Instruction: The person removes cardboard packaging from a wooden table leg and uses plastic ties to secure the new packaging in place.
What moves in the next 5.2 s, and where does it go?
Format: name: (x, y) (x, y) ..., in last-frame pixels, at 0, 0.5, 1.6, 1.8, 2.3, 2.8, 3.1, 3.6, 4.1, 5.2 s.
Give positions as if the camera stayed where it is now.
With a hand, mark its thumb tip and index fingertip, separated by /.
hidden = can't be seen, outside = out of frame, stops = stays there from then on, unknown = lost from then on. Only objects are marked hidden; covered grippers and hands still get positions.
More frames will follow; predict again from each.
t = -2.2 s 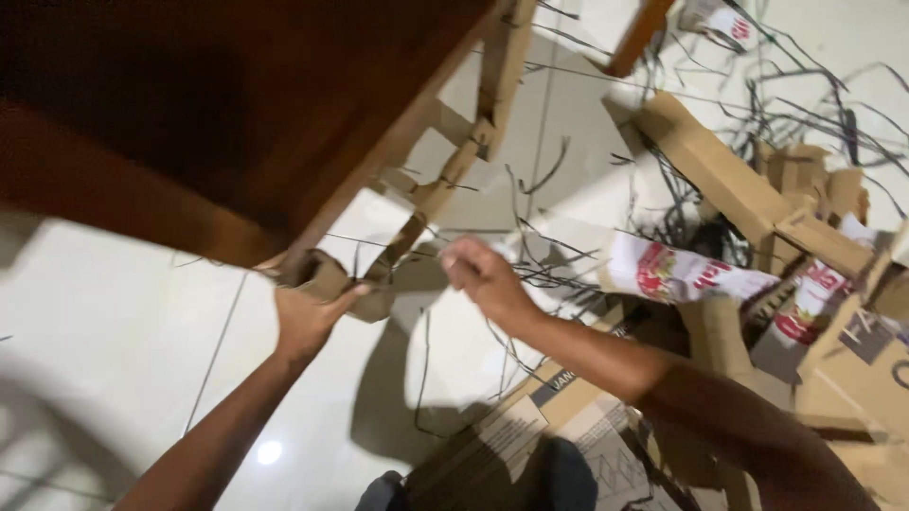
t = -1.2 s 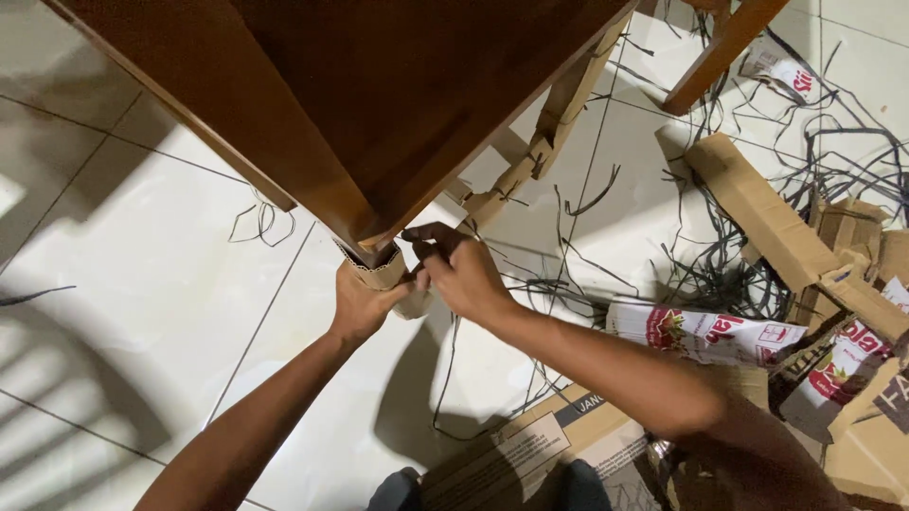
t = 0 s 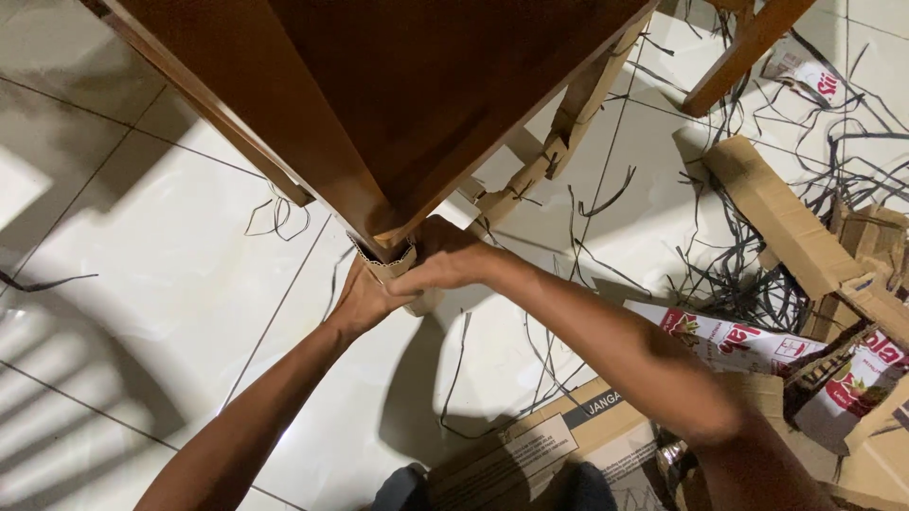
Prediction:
black plastic tie string: (338, 277) (313, 322) (399, 298) (421, 277) (427, 285) (441, 323) (480, 311) (421, 294) (404, 393) (399, 312)
left hand: (435, 276)/(431, 257) (341, 285)/(337, 244) (387, 285)/(414, 295) (399, 282)/(423, 281) (419, 271)/(438, 268) (424, 273)/(440, 285) (421, 277)/(437, 290) (419, 279)/(436, 293) (421, 282)/(432, 298) (416, 303)/(419, 309)
right hand: (394, 292)/(401, 282) (385, 298)/(418, 278) (432, 263)/(449, 288) (432, 254)/(438, 282) (437, 308)/(423, 308) (480, 352)/(465, 348) (547, 309)/(550, 306) (503, 469)/(510, 464) (474, 388)/(470, 387) (412, 284)/(410, 293)

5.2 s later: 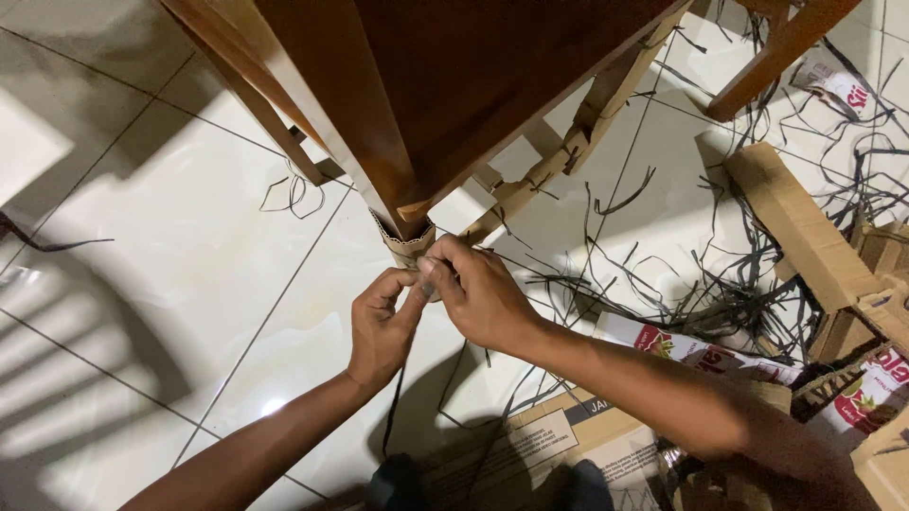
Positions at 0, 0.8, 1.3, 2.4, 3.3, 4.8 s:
black plastic tie string: (412, 291) (421, 281) (424, 276) (421, 274) (417, 270) (423, 264)
left hand: (428, 283)/(431, 290) (411, 272)/(424, 279) (412, 270)/(419, 282) (413, 274)/(418, 292) (415, 275)/(417, 293) (419, 266)/(426, 279)
right hand: (427, 263)/(424, 273) (449, 294)/(437, 287) (446, 281)/(442, 276) (434, 265)/(442, 255) (423, 269)/(436, 253) (431, 258)/(440, 247)

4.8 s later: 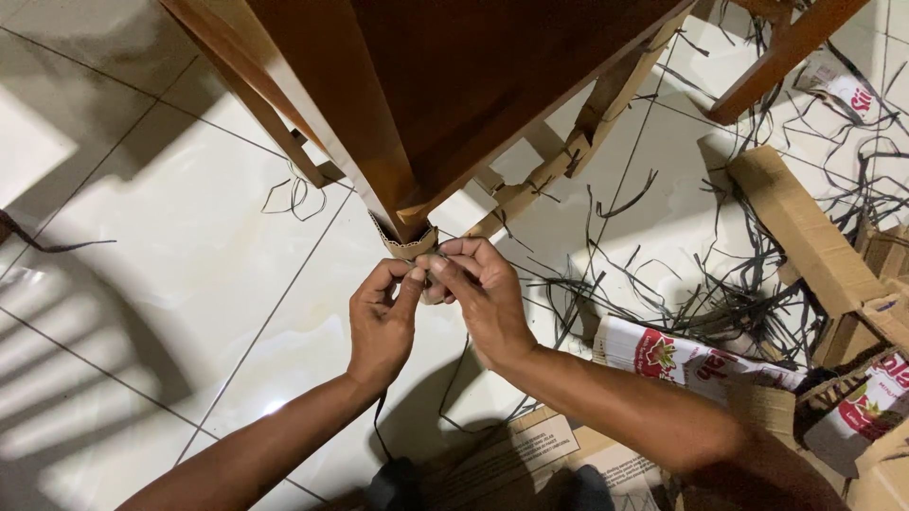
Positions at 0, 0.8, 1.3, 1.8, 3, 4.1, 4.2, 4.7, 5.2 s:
black plastic tie string: (423, 267) (417, 268) (411, 264) (416, 265) (418, 272) (415, 280) (416, 279) (414, 276) (405, 274)
left hand: (419, 269)/(426, 281) (391, 260)/(403, 271) (388, 285)/(390, 302) (414, 291)/(414, 306) (388, 284)/(400, 302) (439, 312)/(442, 318) (419, 304)/(417, 308) (411, 289)/(409, 280) (398, 284)/(402, 282)
right hand: (431, 260)/(440, 250) (458, 233)/(458, 235) (436, 230)/(436, 232) (424, 214)/(425, 227) (425, 262)/(422, 260) (416, 285)/(417, 274) (417, 283)/(418, 273) (426, 278)/(424, 275) (421, 270)/(406, 266)

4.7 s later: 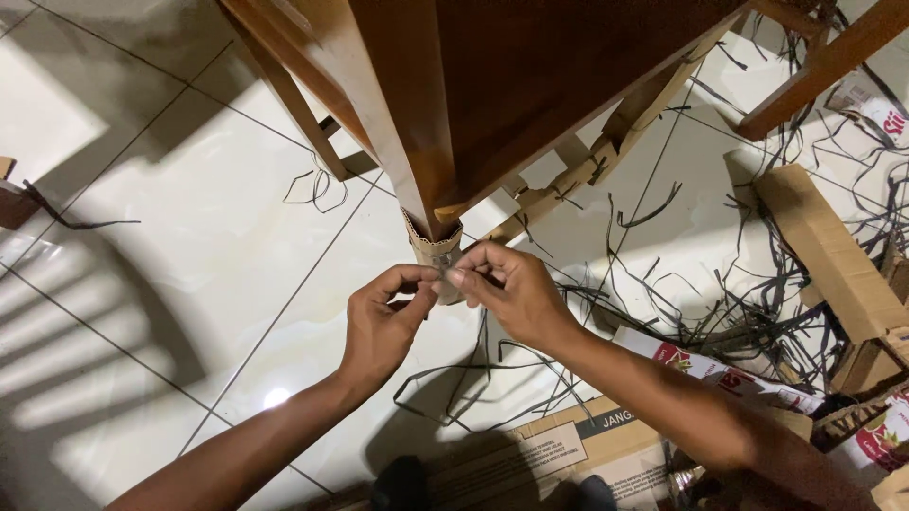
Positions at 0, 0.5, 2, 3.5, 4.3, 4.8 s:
black plastic tie string: (442, 273) (434, 270) (428, 258) (432, 262) (452, 254) (452, 259)
left hand: (437, 285)/(435, 276) (426, 280)/(429, 278) (421, 263)/(425, 265) (426, 268)/(424, 267) (430, 271)/(422, 268) (432, 262)/(424, 267)
right hand: (454, 276)/(452, 272) (452, 267)/(437, 263) (440, 269)/(449, 269) (445, 267)/(441, 266) (479, 251)/(484, 248) (471, 257)/(476, 281)

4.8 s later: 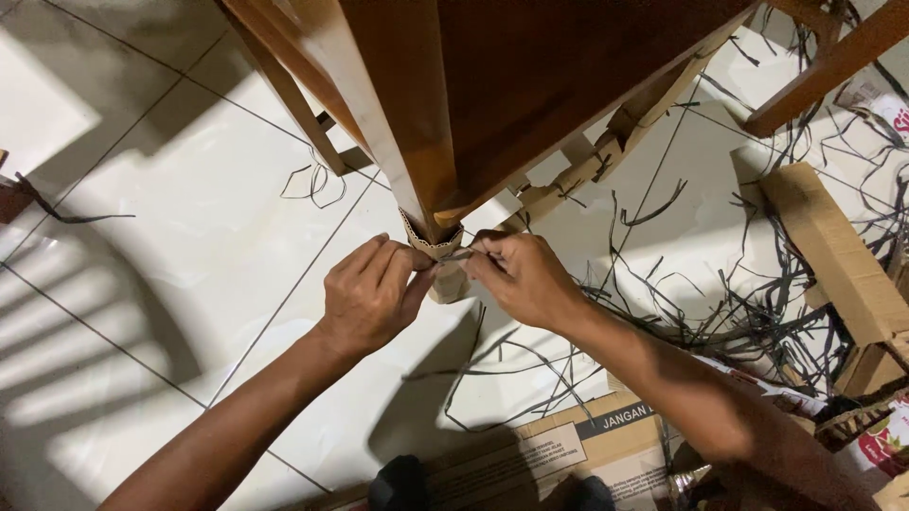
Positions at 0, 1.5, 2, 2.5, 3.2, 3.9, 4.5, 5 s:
black plastic tie string: (452, 258) (592, 308) (633, 347) (652, 360) (636, 358) (579, 303) (469, 360) (454, 376)
red-handled scissors: hidden hidden hidden hidden (756, 483) (751, 472) (636, 376) (530, 344)
folded brown cardboard strip: hidden (826, 466) outside outside (902, 493) stops
left hand: (431, 261)/(423, 266) (561, 287)/(586, 297) (687, 364)/(695, 373) (732, 407)/(729, 425) (689, 411)/(689, 423) (621, 330)/(607, 304) (442, 289)/(455, 301) (434, 300)/(439, 300)
right hand: (472, 257)/(477, 281) (625, 326)/(616, 335) (708, 477)/(713, 462) outside/(766, 487) (708, 504)/(744, 494) (742, 491)/(745, 474) (653, 423)/(599, 368) (539, 368)/(512, 330)

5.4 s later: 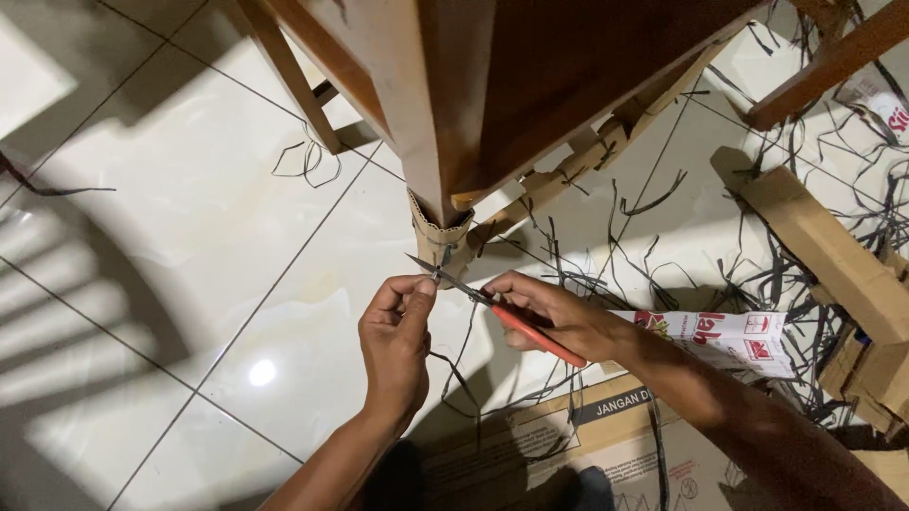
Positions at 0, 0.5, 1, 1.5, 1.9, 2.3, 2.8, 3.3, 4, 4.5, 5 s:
black plastic tie string: (443, 359) (440, 359) (440, 357) (438, 357) (442, 368) (458, 362) (481, 326) (509, 253) (479, 290) (466, 313) (463, 305)
red-handled scissors: (500, 309) (490, 303) (486, 297) (484, 297) (523, 338) (558, 361) (570, 364) stops
left hand: (429, 285)/(433, 284) (429, 289)/(434, 287) (428, 288)/(431, 285) (425, 288)/(428, 285) (425, 308)/(433, 311) (457, 323)/(459, 322) (469, 321)/(465, 316) (477, 263)/(429, 218) (464, 267)/(443, 229) (462, 269)/(444, 232) (415, 213)/(441, 192)
right hand: (509, 336)/(485, 304) (492, 328)/(475, 300) (482, 320)/(468, 296) (474, 320)/(464, 296) (521, 369)/(518, 336) (579, 371)/(560, 354) (497, 332)/(486, 331) (516, 263)/(510, 254) (457, 256)/(472, 277) (463, 268)/(465, 284) (450, 262)/(460, 283)

